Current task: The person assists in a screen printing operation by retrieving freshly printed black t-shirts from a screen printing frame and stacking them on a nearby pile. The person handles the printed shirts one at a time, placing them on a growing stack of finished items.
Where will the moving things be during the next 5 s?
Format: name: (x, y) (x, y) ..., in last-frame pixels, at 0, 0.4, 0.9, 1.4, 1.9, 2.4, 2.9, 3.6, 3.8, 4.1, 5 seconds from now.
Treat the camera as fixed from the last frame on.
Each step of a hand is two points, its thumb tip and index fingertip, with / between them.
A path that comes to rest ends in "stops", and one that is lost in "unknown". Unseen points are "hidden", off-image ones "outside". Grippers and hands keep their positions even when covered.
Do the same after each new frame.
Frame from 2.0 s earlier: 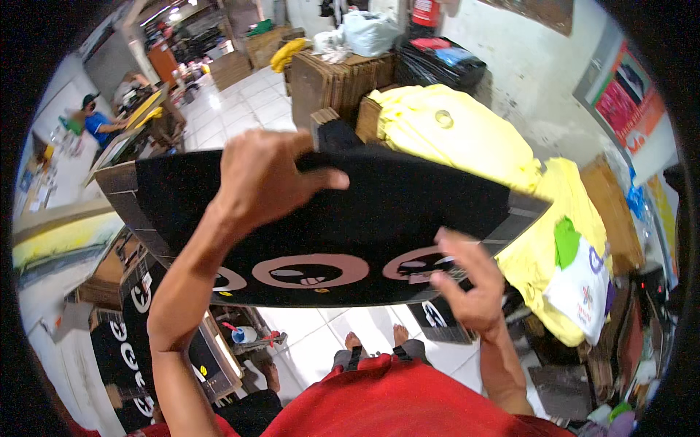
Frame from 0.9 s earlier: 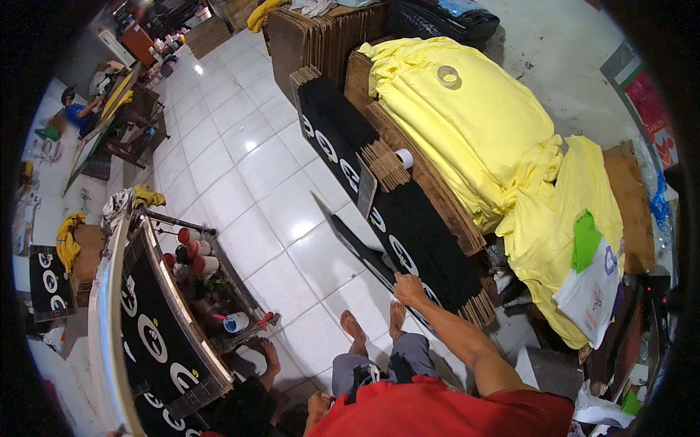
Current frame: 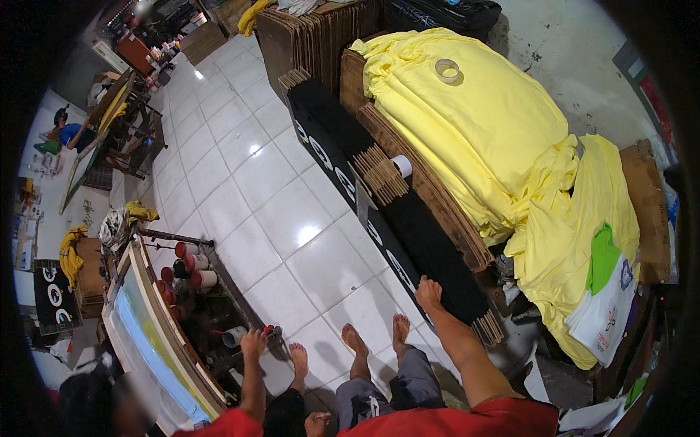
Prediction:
board with black printed t-shirt: (402, 273) (406, 271) (397, 258) stops
left hand: (328, 414)/(326, 417) (328, 407)/(327, 411) (330, 398)/(330, 400) (292, 342)/(292, 344) (256, 303)/(257, 305) (264, 292)/(268, 295) (244, 257)/(245, 261) (247, 256)/(248, 263) (249, 258)/(249, 264) (249, 259)/(250, 266) (257, 266)/(259, 271)
right hand: (422, 288)/(425, 282) (421, 282)/(426, 278) (461, 210)/(467, 197) (471, 165)/(482, 155) (480, 151)/(498, 138) (468, 148)/(487, 139) stops

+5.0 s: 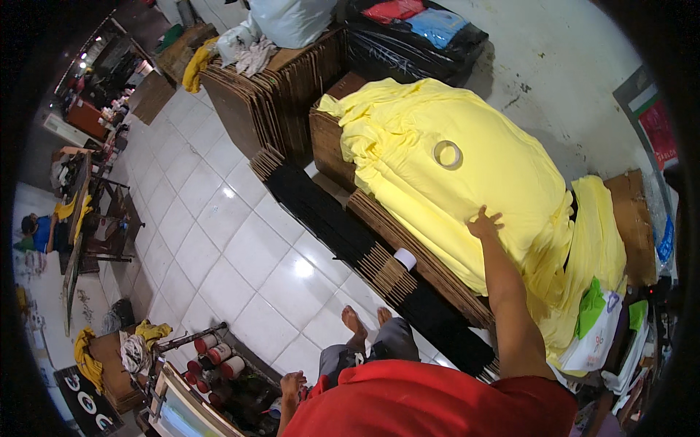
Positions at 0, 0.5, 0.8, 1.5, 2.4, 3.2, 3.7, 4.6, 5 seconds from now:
left hand: (300, 372)/(302, 375) (315, 385)/(317, 386) (327, 400)/(330, 403) (345, 405)/(347, 408) (317, 415)/(319, 417) (371, 423)/(372, 425) (367, 426)/(369, 426) (354, 418)/(359, 420) (374, 425)/(378, 426)
right hand: (470, 224)/(484, 206) (467, 221)/(483, 205) (467, 221)/(483, 204) (465, 216)/(478, 198) outside unknown

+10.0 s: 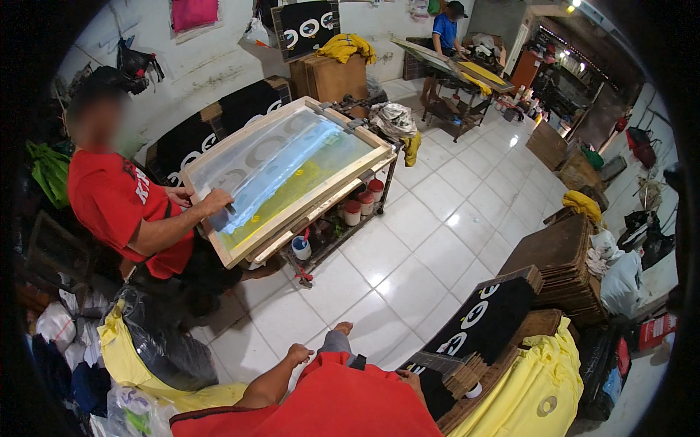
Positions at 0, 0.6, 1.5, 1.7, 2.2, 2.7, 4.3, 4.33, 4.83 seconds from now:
left hand: (314, 352)/(310, 358) (300, 352)/(296, 357) (282, 317)/(281, 322) (280, 317)/(277, 322) (284, 334)/(281, 339) stops
right hand: (396, 376)/(398, 371) (387, 374)/(389, 368) (380, 351)/(380, 347) (378, 337)/(378, 332) (384, 361)/(384, 358) (389, 351)/(390, 346) (380, 367)/(381, 364) (380, 367)/(381, 364) (385, 361)/(386, 358)

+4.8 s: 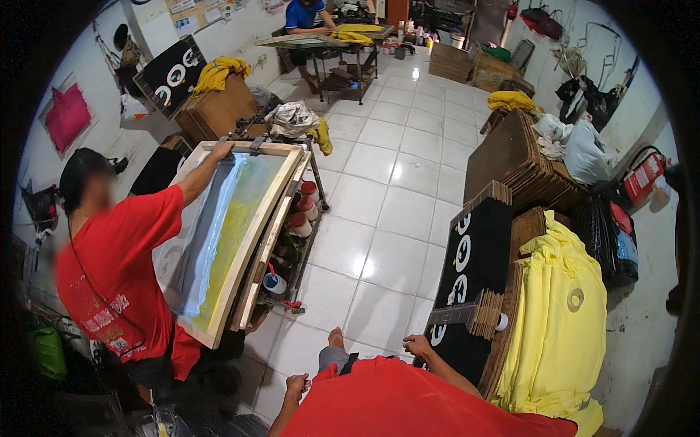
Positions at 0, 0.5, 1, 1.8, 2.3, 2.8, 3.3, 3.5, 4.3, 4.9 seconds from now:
board with black printed t-shirt: hidden hidden hidden hidden hidden (225, 229) (225, 227) (221, 220) (220, 231) (206, 216)
left hand: (308, 374)/(307, 378) (311, 373)/(310, 377) (318, 373)/(317, 376) (319, 370)/(318, 375) (318, 369)/(316, 375) (279, 357)/(283, 363) (231, 322)/(235, 324) (227, 319)/(227, 320) (157, 295)/(159, 298) (113, 171)/(117, 162)
right hand: (405, 345)/(404, 341) (406, 346)/(405, 342) (409, 346)/(408, 343) (412, 354)/(412, 351) (409, 352)/(409, 349) (415, 349)/(414, 347) (324, 303)/(323, 300) (276, 261)/(275, 260) (263, 285)/(265, 272) (181, 386)/(183, 370)

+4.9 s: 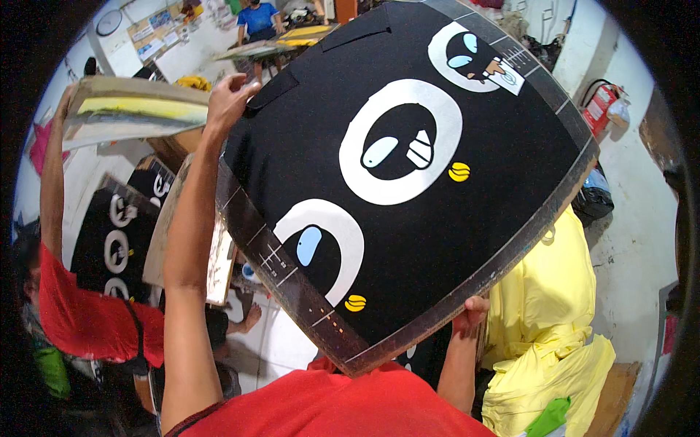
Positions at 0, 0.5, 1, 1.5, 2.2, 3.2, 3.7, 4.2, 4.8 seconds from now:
board with black printed t-shirt: (399, 153) (438, 150) (428, 188) (373, 239) (397, 273) (432, 203) (429, 191) (432, 188) (437, 180)
left hand: (254, 85)/(243, 81) (332, 2)/(316, 21) (394, 26)/(377, 25) (413, 213)/(405, 179) (380, 266)/(383, 251) (316, 316)/(315, 317) (318, 311)/(316, 313) (315, 304)/(314, 307) (324, 277)/(320, 282)
right hand: (468, 306)/(469, 282) (469, 321)/(474, 299) (391, 324)/(385, 315) (460, 283)/(490, 255) (410, 302)/(414, 299) (442, 233)/(447, 232) (438, 209)/(442, 209) (440, 208)/(444, 208) (446, 225)/(453, 223)

